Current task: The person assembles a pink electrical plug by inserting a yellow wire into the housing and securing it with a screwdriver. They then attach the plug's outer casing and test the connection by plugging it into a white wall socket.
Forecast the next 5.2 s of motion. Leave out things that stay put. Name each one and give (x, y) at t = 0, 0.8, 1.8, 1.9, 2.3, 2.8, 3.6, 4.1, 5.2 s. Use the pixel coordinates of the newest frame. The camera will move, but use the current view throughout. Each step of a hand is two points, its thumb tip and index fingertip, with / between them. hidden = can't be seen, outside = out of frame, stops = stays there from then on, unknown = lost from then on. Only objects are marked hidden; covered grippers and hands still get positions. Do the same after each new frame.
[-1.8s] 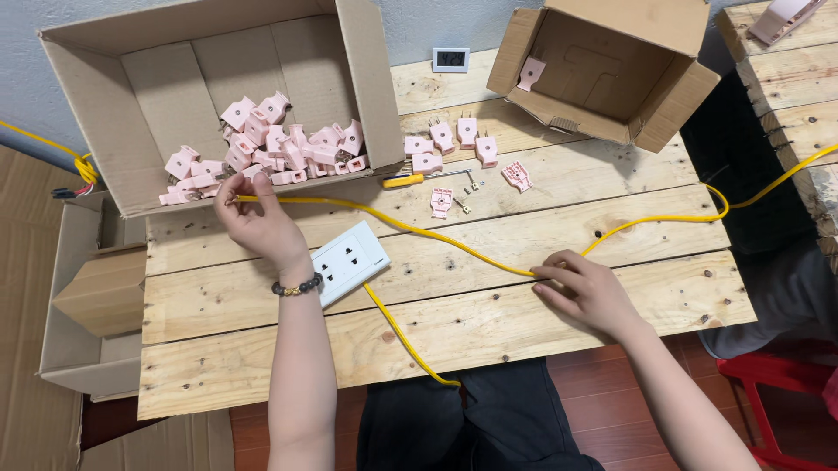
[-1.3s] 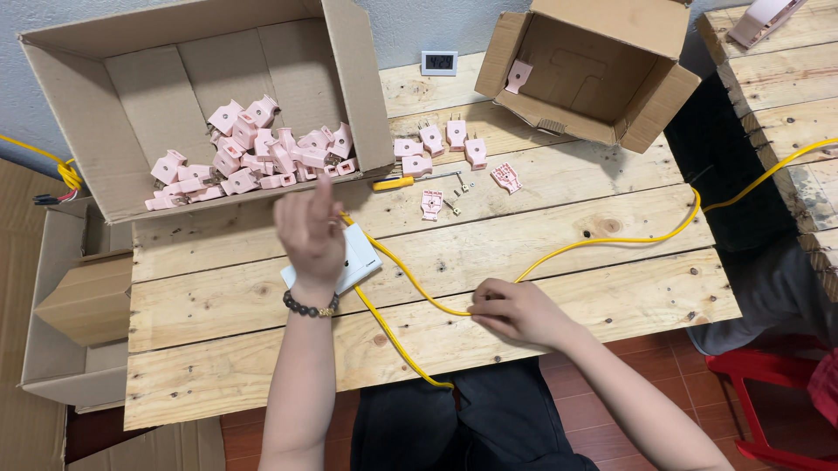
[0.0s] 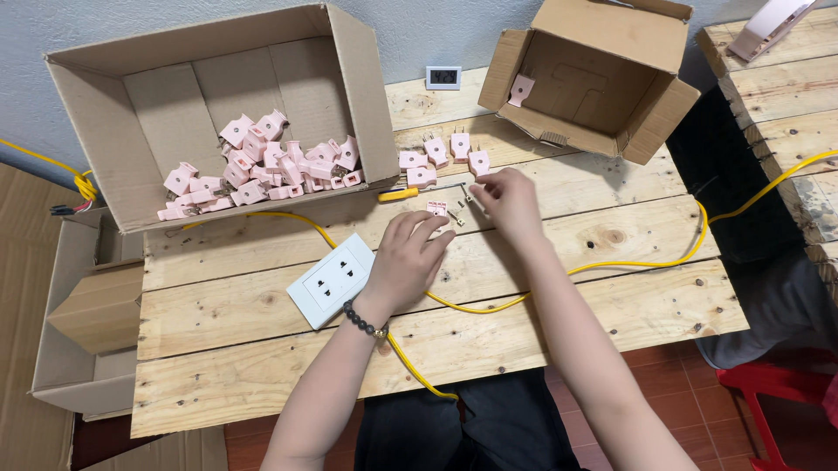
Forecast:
yellow cable: (517, 301) (517, 301) (517, 301) (517, 301) (517, 301) (517, 301) (517, 305) (521, 342) (486, 390)
white wall socket: (334, 281) (334, 281) (334, 281) (334, 281) (341, 280) (273, 316) (282, 316) stops
metal plug pin: (466, 200) (469, 203) (465, 199) (466, 202) (457, 238) (444, 289) (449, 270) (458, 254) (479, 248)
left hand: (442, 245)/(453, 234) (379, 216)/(385, 204) (323, 225)/(314, 257) (330, 228)/(315, 251) (362, 298)/(344, 248) (297, 338)/(281, 286) (337, 239)/(330, 232) (398, 298)/(410, 288) (448, 223)/(455, 219)
right hand: (473, 188)/(476, 180) (473, 190)/(474, 185) (476, 180)/(478, 178) (475, 185)/(478, 184) (447, 294)/(448, 294) (444, 302)/(443, 300) (453, 262)/(450, 260) (460, 254)/(456, 257) (480, 246)/(474, 247)

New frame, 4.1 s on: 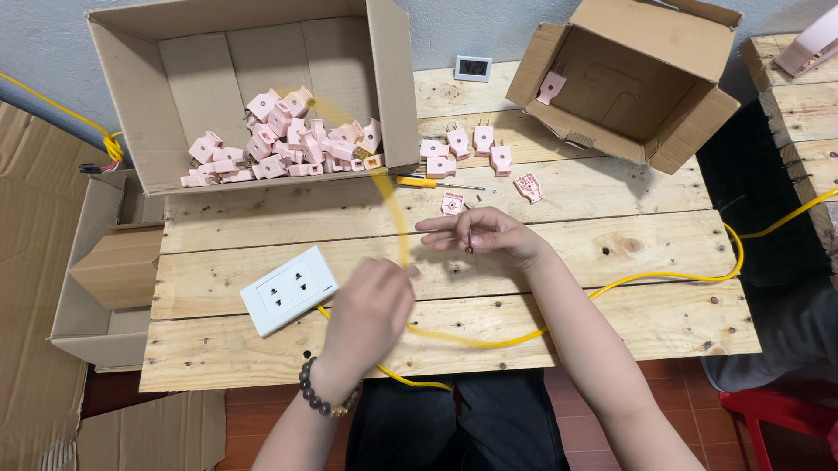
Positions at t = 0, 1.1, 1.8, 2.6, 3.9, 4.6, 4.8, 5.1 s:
yellow cable: (524, 339) (482, 384) (478, 379) (478, 384) (478, 381) stops
yellow-handled screwdriver: (435, 183) (435, 183) (435, 183) (435, 183) (432, 182) (427, 197) (427, 202) (428, 206)
metal plug pin: (469, 245) (490, 242) (478, 199) (473, 201) (474, 195) (490, 187) stops
left hand: (405, 283)/(418, 274) (462, 213)/(469, 210) (441, 205)/(453, 202) (458, 216)/(467, 220) (419, 212)/(426, 187) (425, 206)/(420, 192) (423, 205)/(421, 200) (421, 202)/(422, 205)
right hand: (471, 245)/(467, 248) (491, 239)/(486, 240) (486, 189)/(483, 187) (480, 193)/(479, 190) (481, 186)/(481, 184) (497, 176)/(492, 170) stops

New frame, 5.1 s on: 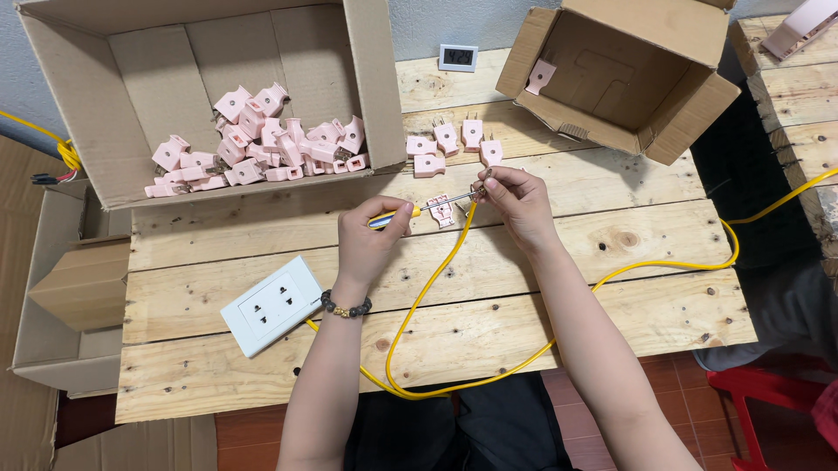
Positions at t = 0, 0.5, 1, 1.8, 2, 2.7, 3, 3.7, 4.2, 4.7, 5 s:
yellow-handled screwdriver: (418, 209) (414, 209) (422, 212) (425, 207) (421, 206) (420, 214) (425, 206) (412, 202) (397, 209) stops
metal plug pin: (478, 190) (474, 188) (477, 190) (482, 184) (485, 180) (479, 190) (479, 190) (484, 184) (464, 201) (438, 170) (439, 176)
left hand: (411, 206)/(411, 209) (397, 194)/(407, 212) (412, 204)/(415, 207) (418, 210)/(420, 204) (408, 200)/(413, 204) (404, 208)/(413, 224) (423, 210)/(422, 200) (413, 207)/(412, 197) (451, 224)/(447, 216) (436, 216)/(436, 209) (432, 213)/(433, 202)
right hand: (486, 178)/(481, 173) (481, 183)/(478, 180) (482, 180)/(480, 175) (486, 178)/(485, 170) (491, 172)/(489, 164) (485, 182)/(482, 175) (481, 180)/(479, 173) (491, 175)/(488, 170) (471, 191)/(467, 189) (467, 196)/(470, 184) (466, 209)/(466, 206)

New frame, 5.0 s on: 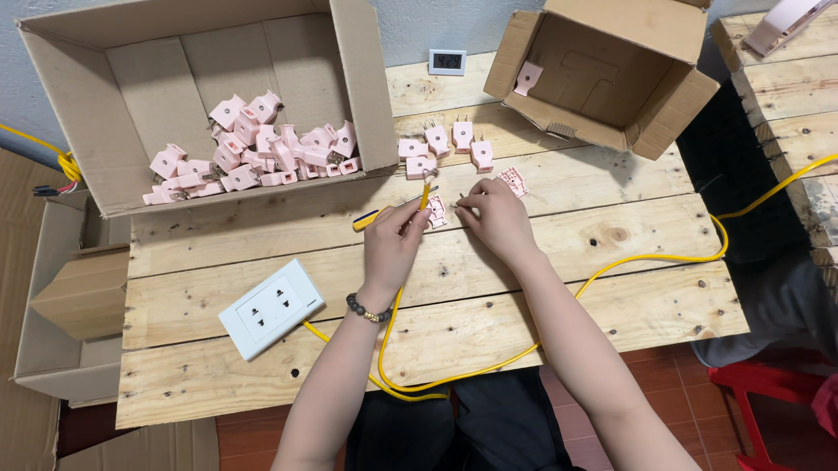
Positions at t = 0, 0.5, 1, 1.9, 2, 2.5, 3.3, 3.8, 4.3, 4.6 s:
yellow-handled screwdriver: (388, 211) (388, 211) (388, 211) (388, 211) (388, 211) (388, 211) (388, 211) (392, 209) (409, 200) (415, 206)
metal plug pin: (431, 177) (463, 191) hidden hidden hidden hidden hidden hidden hidden hidden
metal plug pin: (460, 209) (476, 181) (471, 186) (463, 198) (462, 199) (461, 201) (460, 199) (470, 191) stops
left hand: (425, 212)/(426, 202) (443, 226)/(448, 213) (446, 231)/(453, 216) (437, 225)/(446, 212) (435, 224)/(445, 212) (434, 230)/(445, 217) (443, 235)/(456, 223) (388, 220)/(387, 197) (408, 210)/(399, 197) (409, 209)/(409, 205)
right hand: (460, 209)/(460, 206) (483, 177)/(480, 171) (478, 182)/(473, 178) (466, 198)/(466, 189) (463, 202)/(464, 193) (464, 205)/(465, 194) (463, 191)/(464, 185) (469, 185)/(471, 180) stops

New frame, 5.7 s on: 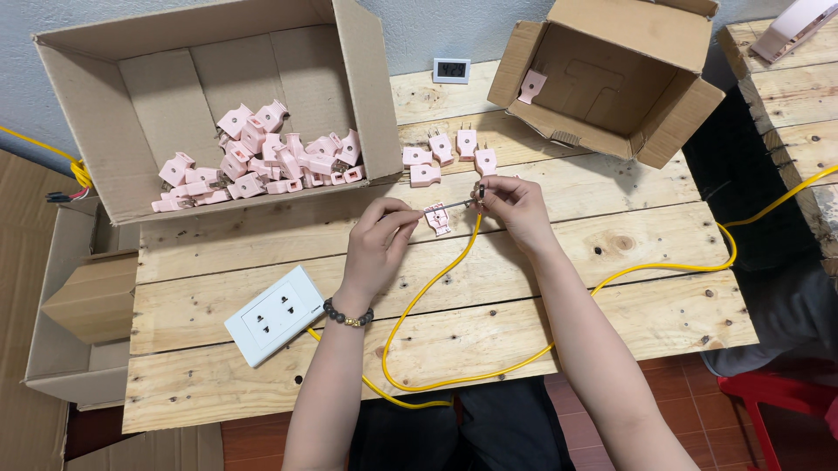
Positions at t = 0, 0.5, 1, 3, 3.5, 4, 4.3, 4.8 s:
yellow cable: (482, 375) (484, 377) (485, 377) (493, 385) (493, 382) (515, 394) (515, 388) (518, 403)
yellow-handled screwdriver: (418, 215) (425, 215) (401, 216) stops
metal plug pin: hidden hidden hidden (447, 182) (447, 178) (447, 169) (446, 163) (458, 174)
metal plug pin: (477, 198) (480, 194) (473, 194) (437, 186) (438, 184) (437, 176) (437, 170) (449, 182)
pink plug casing half: (518, 187) (518, 187) (518, 187) (518, 187) (518, 187) (518, 187) (518, 188) (492, 200)
left hand: (412, 217)/(419, 213) (420, 224)/(431, 216) (426, 226)/(423, 212) (431, 228)/(427, 226) (432, 227)/(429, 225) (430, 221)/(425, 205) (433, 221)/(430, 197) (446, 235)/(461, 211)

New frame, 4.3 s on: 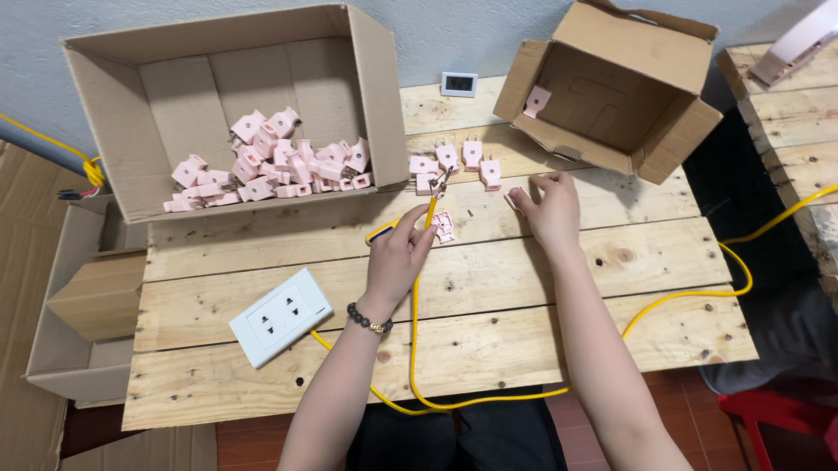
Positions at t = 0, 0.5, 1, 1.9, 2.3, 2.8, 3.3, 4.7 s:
yellow cable: (508, 398) (510, 413) (512, 419) (512, 420) (512, 421) (515, 421) (513, 422) (514, 440)
metal plug pin: (446, 175) (457, 186) (469, 198) (468, 208) (469, 206) (475, 203) (467, 216) hidden
metal plug pin: (437, 182) (448, 193) (460, 205) (452, 215) (453, 215) (460, 211) (455, 218) hidden
pink plug casing half: (516, 201) (489, 212) (465, 217) (463, 223) (462, 222) (466, 220) (457, 226) (442, 271)
left hand: (432, 231)/(430, 208) (445, 245)/(459, 221) (455, 255)/(471, 250) (461, 257)/(463, 248) (458, 258)/(457, 257) (465, 255)/(452, 261) (457, 243)/(461, 258) (436, 247)/(438, 251)
right hand: (514, 192)/(532, 183) (489, 192)/(493, 191) (464, 226)/(455, 198) (454, 214)/(443, 213) (460, 211)/(445, 211) (467, 211)/(452, 205) (457, 225)/(444, 215) (434, 268)/(423, 274)

